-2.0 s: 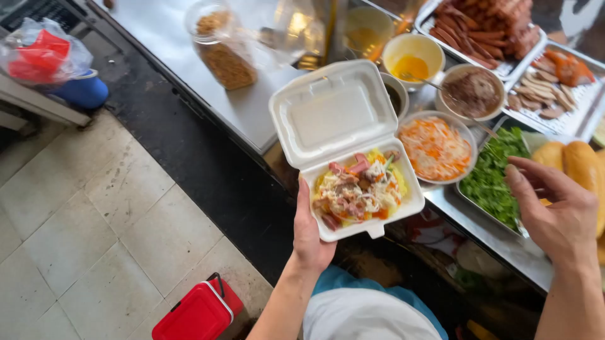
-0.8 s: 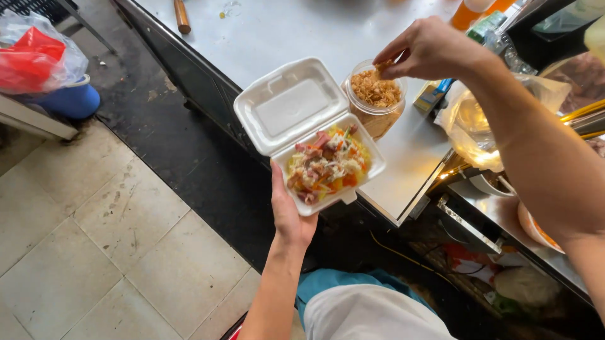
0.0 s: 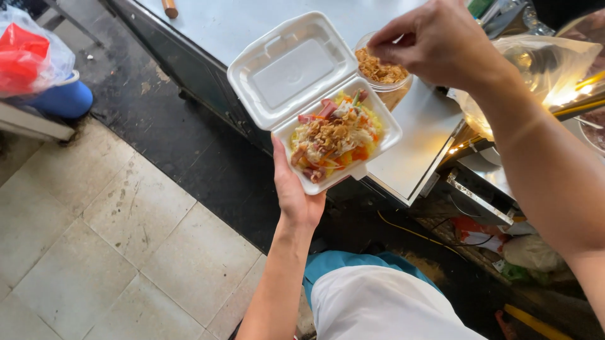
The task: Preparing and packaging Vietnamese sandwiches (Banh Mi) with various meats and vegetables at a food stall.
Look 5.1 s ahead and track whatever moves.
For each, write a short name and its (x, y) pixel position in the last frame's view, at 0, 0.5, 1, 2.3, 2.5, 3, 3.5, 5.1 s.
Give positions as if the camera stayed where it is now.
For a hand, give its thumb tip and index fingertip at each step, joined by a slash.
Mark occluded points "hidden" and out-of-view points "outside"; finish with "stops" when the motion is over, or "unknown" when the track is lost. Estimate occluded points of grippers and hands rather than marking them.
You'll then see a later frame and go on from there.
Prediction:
white foam takeaway box: (314, 106) (325, 119) (474, 148) (498, 156) (503, 152) (509, 184) (482, 173) hidden
metal ladle with dark handle: (539, 126) (539, 126) (563, 109) outside outside outside outside hidden
pinch of fried shallots: (331, 135) (334, 160) (478, 188) (521, 181) (528, 179) (549, 215) (505, 194) hidden
left hand: (274, 140)/(305, 121) (293, 155)/(303, 126) (454, 182)/(448, 145) (480, 194)/(477, 160) (485, 194)/(490, 163) (476, 232)/(489, 195) (458, 215)/(467, 178) unknown
right hand: (377, 52)/(370, 38) (539, 29)/(553, 0) (600, 142)/outside outside outside outside outside outside

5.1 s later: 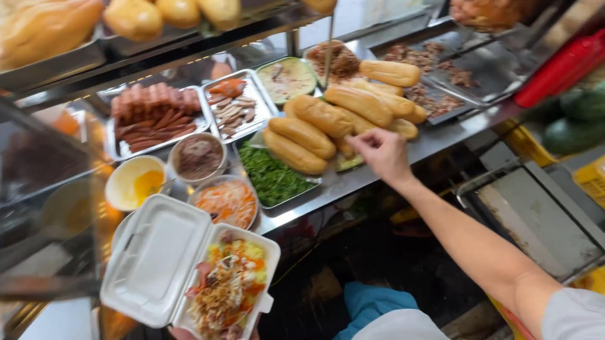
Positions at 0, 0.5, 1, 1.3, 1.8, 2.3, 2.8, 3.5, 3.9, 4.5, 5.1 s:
white foam takeaway box: hidden (263, 203) (252, 178) (242, 180) (259, 174) (306, 152) (333, 132) (333, 133) (335, 117) (318, 138) (203, 290)
metal tongs: (456, 93) (470, 109) (466, 72) (424, 49) (391, 83) (383, 69) (397, 80) (390, 79) (419, 48) (396, 100) (321, 200)
pinch of fried shallots: hidden (281, 225) (275, 195) (260, 199) (277, 193) (325, 170) (349, 150) (351, 150) (355, 132) hidden hidden
portion of shredded dried meat: hidden hidden hidden hidden hidden hidden hidden (365, 79) (379, 62) (339, 146) (245, 290)
right hand: (353, 144)/(356, 142) (482, 126)/(495, 116) (496, 96)/(484, 102) (456, 71)/(442, 70) (401, 95)/(404, 80) (391, 73)/(389, 69) (404, 86)/(402, 79) (400, 85)/(396, 79) (432, 57)/(425, 46) (423, 106)/(409, 90) (345, 199)/(330, 184)

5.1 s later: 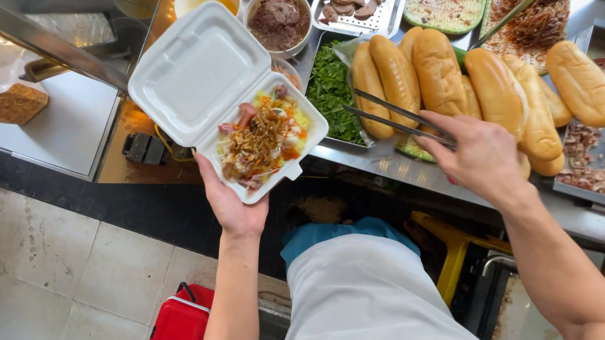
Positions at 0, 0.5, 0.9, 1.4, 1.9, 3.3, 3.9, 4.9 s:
white foam takeaway box: (227, 102) (223, 111) (240, 98) (242, 100) (264, 87) (501, 255) outside (598, 231)
metal tongs: (402, 118) (374, 107) (383, 112) (382, 104) (363, 128) (396, 112) stops
portion of shredded dried meat: (263, 132) (263, 135) (276, 121) (278, 122) (296, 121) hidden hidden hidden
bunch of cilantro sprigs: hidden hidden (336, 93) (335, 76) (272, 90) (478, 258) hidden hidden
left hand: (199, 153)/(217, 114) (184, 145)/(218, 118) (198, 126)/(237, 101) (209, 134)/(240, 106) (237, 124)/(265, 99) (430, 178)/(459, 203) outside (461, 168)/(456, 177)
right hand: (425, 139)/(428, 110) (394, 128)/(392, 109) (403, 127)/(401, 108) (401, 124)/(402, 103) (402, 161)/(404, 127) (520, 211)/(485, 185) outside (591, 228)/outside

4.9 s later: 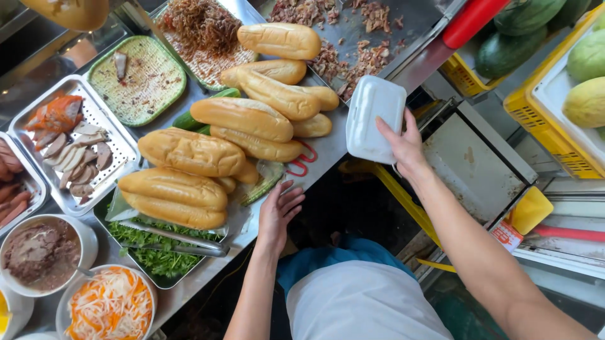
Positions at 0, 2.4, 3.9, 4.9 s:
white foam takeaway box: (375, 120) (371, 73) (371, 73) (331, 74)
translucent plastic carrier bag: hidden hidden (484, 195) (289, 216)
left hand: (279, 185)/(291, 182) outside (456, 193)/(445, 185) (236, 232)/(234, 244)
right hand: (375, 116)/(402, 103) outside (527, 179)/(530, 172) (363, 56)/(357, 68)

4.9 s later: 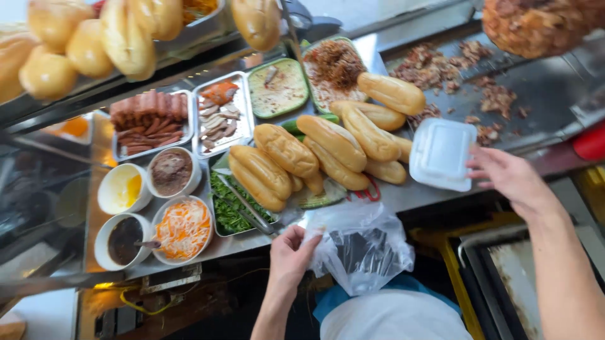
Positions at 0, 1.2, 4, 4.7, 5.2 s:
white foam takeaway box: (442, 154) (340, 178) (445, 149) (471, 126) (506, 143)
translucent plastic carrier bag: (359, 246) (330, 185) (447, 148) (485, 114) (527, 125)
white plastic spoon: hidden hidden outside (477, 107) hidden
left hand: (317, 237)/(312, 244) (375, 244)/(370, 234) (388, 114)/(406, 119) (420, 65)/(429, 81) (603, 41)/outside
right hand: (476, 151)/(467, 158) (385, 207)/(364, 203) outside (565, 136)/(563, 118) (577, 78)/outside

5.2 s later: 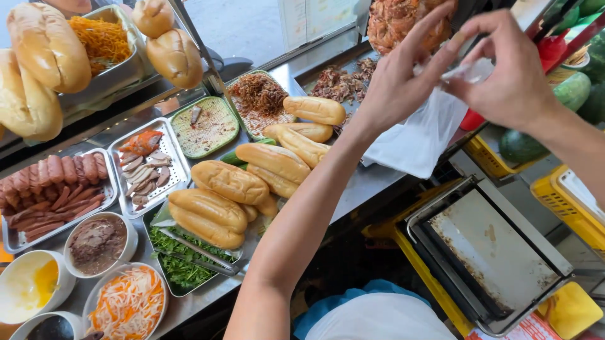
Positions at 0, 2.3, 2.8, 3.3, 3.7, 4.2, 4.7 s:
right hand: (440, 80)/(456, 35) (135, 23)/(124, 4) (170, 177)/(155, 156) outside/(6, 319) outside outside unknown

